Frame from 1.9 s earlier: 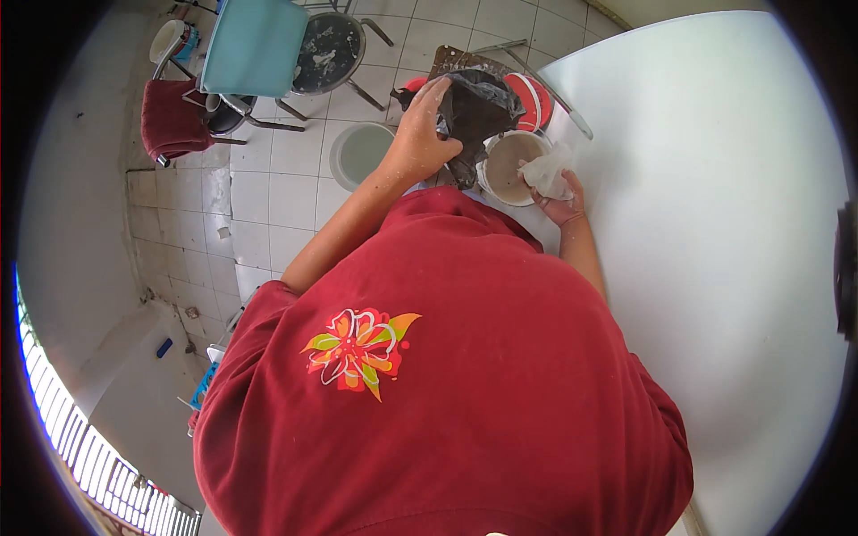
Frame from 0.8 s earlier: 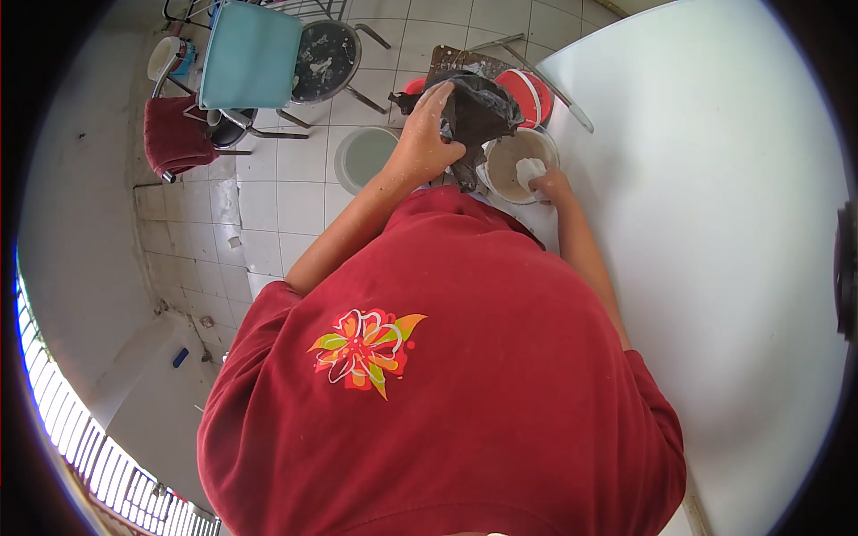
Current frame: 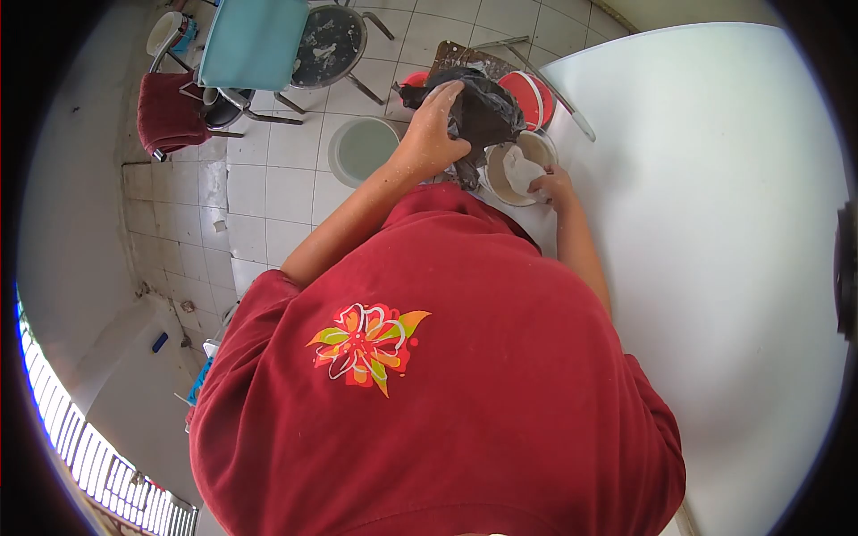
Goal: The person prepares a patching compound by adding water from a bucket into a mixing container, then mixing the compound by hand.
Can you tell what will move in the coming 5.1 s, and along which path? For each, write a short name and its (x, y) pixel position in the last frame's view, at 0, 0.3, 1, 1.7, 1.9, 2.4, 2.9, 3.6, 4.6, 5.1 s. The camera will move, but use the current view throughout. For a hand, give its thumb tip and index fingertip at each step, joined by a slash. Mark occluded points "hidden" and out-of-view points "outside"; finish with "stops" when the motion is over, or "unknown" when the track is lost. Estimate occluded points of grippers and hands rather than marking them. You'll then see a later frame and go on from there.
small dusty black plastic bag: (477, 118) (481, 122) (479, 130) (478, 138) (477, 139) (476, 136) (473, 132) (511, 143) (639, 191) (589, 228)
translucent white plastic bag: (523, 172) (524, 158) (518, 173) (521, 165) (526, 163) (531, 152) (528, 175) (558, 186) (566, 206) (555, 264)
left hand: (456, 134)/(460, 82) (460, 138)/(461, 86) (456, 149)/(452, 93) (456, 155)/(449, 99) (454, 156)/(447, 101) (456, 154)/(447, 98) (452, 150)/(442, 96) (480, 153)/(490, 98) (613, 154)/(648, 168) (598, 179)/(611, 189)
right hand: (533, 186)/(539, 177) (528, 176)/(540, 169) (518, 175)/(525, 163) (513, 189)/(517, 176) (522, 171)/(530, 161) (536, 168)/(536, 159) (540, 188)/(542, 177) (572, 202)/(566, 196) (592, 184)/(559, 164) (580, 229)/(566, 209)

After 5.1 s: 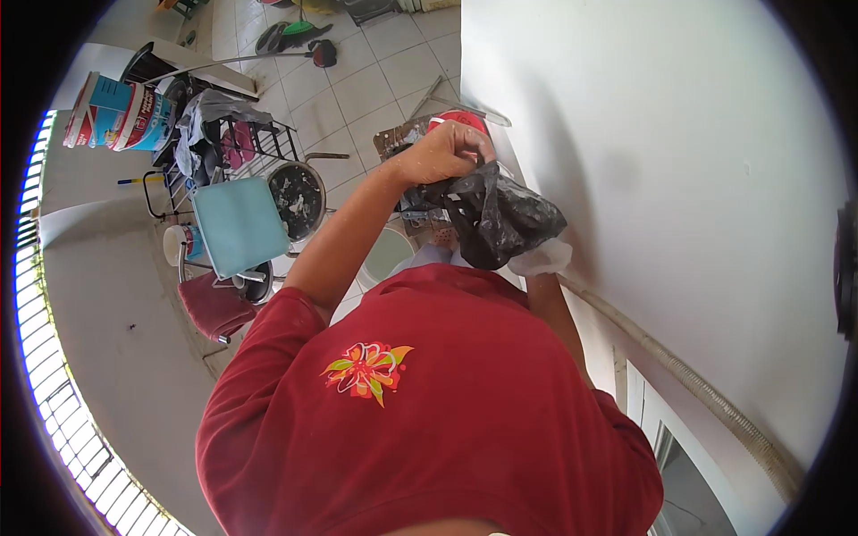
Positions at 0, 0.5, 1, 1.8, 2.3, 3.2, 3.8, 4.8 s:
small dusty black plastic bag: (499, 216) (511, 207) (476, 201) (473, 202) (474, 205) (472, 198) (473, 206) (468, 198)
translucent white plastic bag: (540, 259) (534, 258) (474, 238) (492, 234) (505, 239) (500, 231) (498, 235) (492, 230)
left hand: (472, 171)/(488, 169) (484, 160)/(497, 162) (458, 194)/(462, 171) (448, 189)/(443, 179) (447, 199)/(444, 194) (443, 185)/(445, 181) (445, 197)/(444, 195) (445, 184)/(443, 181)
right hand: (537, 212)/(517, 204) (524, 253)/(525, 243) (499, 208)/(510, 205) (497, 205)/(505, 201) (508, 209)/(513, 202) (516, 201)/(519, 201) (508, 203)/(510, 202) (497, 203)/(498, 201)

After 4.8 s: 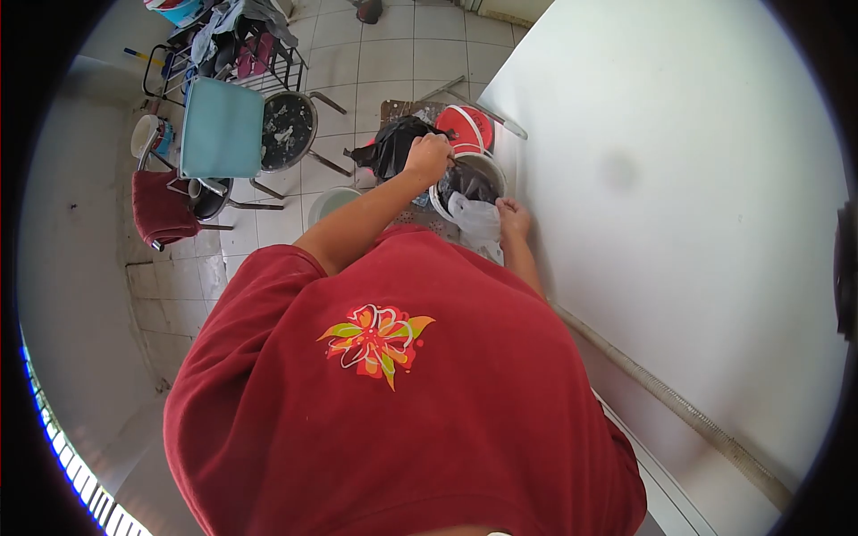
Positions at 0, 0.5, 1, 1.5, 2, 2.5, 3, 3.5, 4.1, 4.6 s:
small dusty black plastic bag: (466, 184) (474, 198) (490, 205) (469, 197) (491, 183) (494, 177) (503, 174) (478, 187) (500, 193) (513, 192)
translucent white plastic bag: (476, 221) (480, 232) (473, 232) (474, 232) (483, 217) (512, 208) (496, 220) (481, 233) (515, 230) (552, 236)
left hand: (452, 162)/(451, 159) (464, 193)/(470, 182) (480, 194)/(484, 195) (473, 177)/(469, 175) (461, 176)/(466, 158) (474, 162)/(478, 148) (482, 170)/(483, 161) (451, 174)/(451, 169) (446, 187)/(460, 163) (480, 175)/(481, 165)
right hand: (490, 199)/(491, 197) (498, 207)/(500, 207) (486, 209)/(487, 208) (490, 203)/(500, 198) (511, 204)/(518, 207) (530, 225)/(526, 211) (519, 200)/(527, 196) (505, 212)/(517, 207) (505, 253)/(508, 248) (549, 242)/(546, 233)

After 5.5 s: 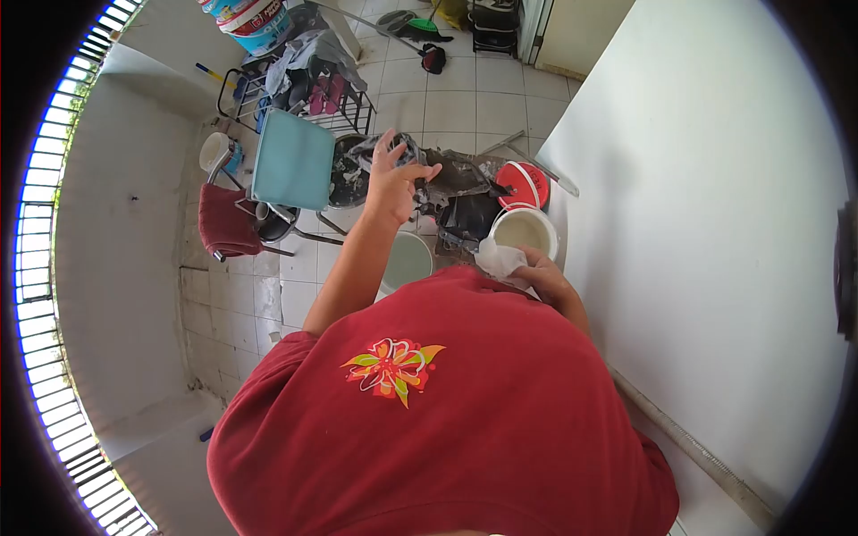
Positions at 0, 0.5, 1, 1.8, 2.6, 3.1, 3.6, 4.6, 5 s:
small dusty black plastic bag: (432, 172) (419, 222) (426, 226) (476, 208) (494, 256) (455, 225) (445, 274) (445, 267) (440, 269)
translucent white plastic bag: (500, 260) (436, 211) hidden hidden hidden hidden hidden hidden hidden
left hand: (428, 170)/(395, 131) (402, 190)/(391, 167) (390, 209)/(397, 186) (438, 185)/(446, 182) (508, 230)/(503, 223) (494, 264)/(495, 252) (480, 268)/(463, 264) (438, 249)/(425, 256) (447, 236)/(434, 246)
right hand: (508, 274)/(499, 251) (435, 227)/(432, 212) (485, 228)/(499, 212) (538, 208)/(541, 203) (514, 244)/(513, 225) (503, 233)/(499, 232) (470, 282)/(472, 278) (453, 267)/(449, 261) (463, 258)/(455, 256)

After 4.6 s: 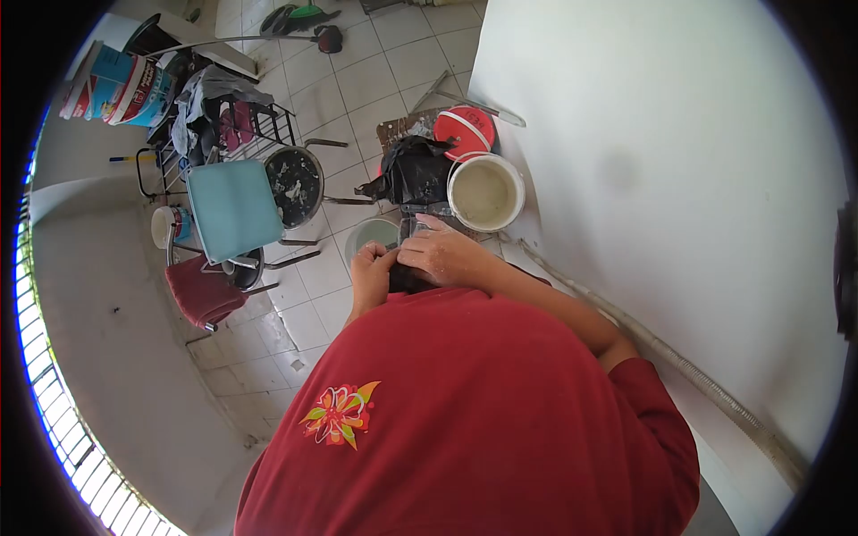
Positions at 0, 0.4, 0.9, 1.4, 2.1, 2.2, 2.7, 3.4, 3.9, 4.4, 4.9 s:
small dusty black plastic bag: (412, 261) (409, 267) (405, 247) (420, 243) (405, 216) (408, 192) (424, 150) stops
black-handled putty knife: hidden hidden hidden hidden hidden hidden hidden hidden (418, 235) (503, 216) (511, 239)
left hand: (396, 249)/(385, 262) (398, 234)/(388, 251) (386, 213)/(379, 230) (402, 212)/(394, 231) (389, 218)/(364, 174) (394, 209)/(379, 166) (408, 166)/(397, 143) (426, 212)/(416, 202) (411, 254)/(409, 253) (458, 204)/(457, 202) (449, 205)/(453, 185)
right hand: (417, 267)/(410, 263) (422, 255)/(413, 255) (428, 233)/(434, 229) (434, 237)/(442, 233) (428, 209)/(425, 210) (433, 196)/(427, 194) (505, 253)/(506, 239) (493, 292)/(497, 285) (471, 268)/(475, 259) (502, 246)/(514, 215) (518, 268)/(522, 245)

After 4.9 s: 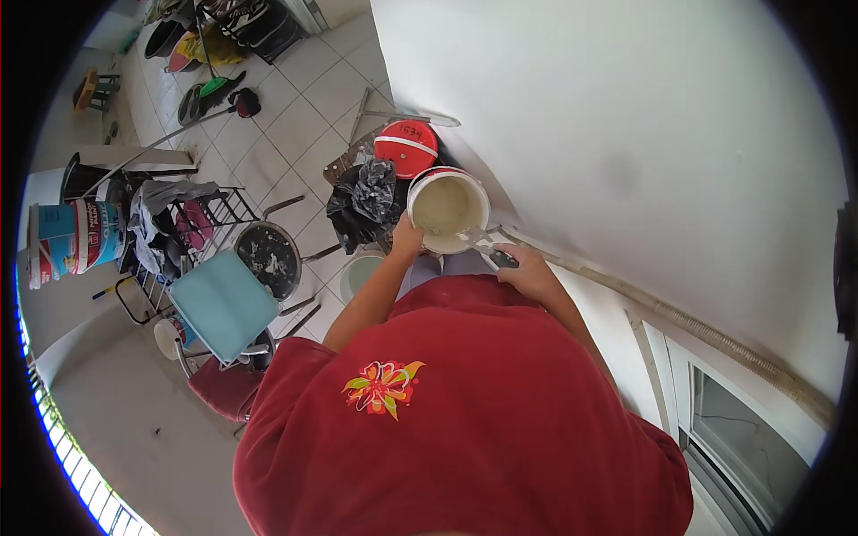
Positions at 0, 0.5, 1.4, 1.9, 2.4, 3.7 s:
white mixing bucket: (446, 210) (434, 234) (445, 255) (484, 303) (506, 346) (377, 487)
black-handled putty knife: (487, 249) (426, 239) (444, 265) (466, 290) (483, 350) hidden
left hand: (417, 230)/(413, 209) (404, 263)/(399, 242) (412, 273)/(405, 254) (453, 319)/(446, 300) (475, 367)/(467, 351) (384, 498)/(372, 492)
right hand: (503, 276)/(499, 249) (430, 252)/(436, 249) (453, 272)/(459, 261) (470, 304)/(462, 288) (505, 364)/(496, 355) (374, 480)/(380, 475)

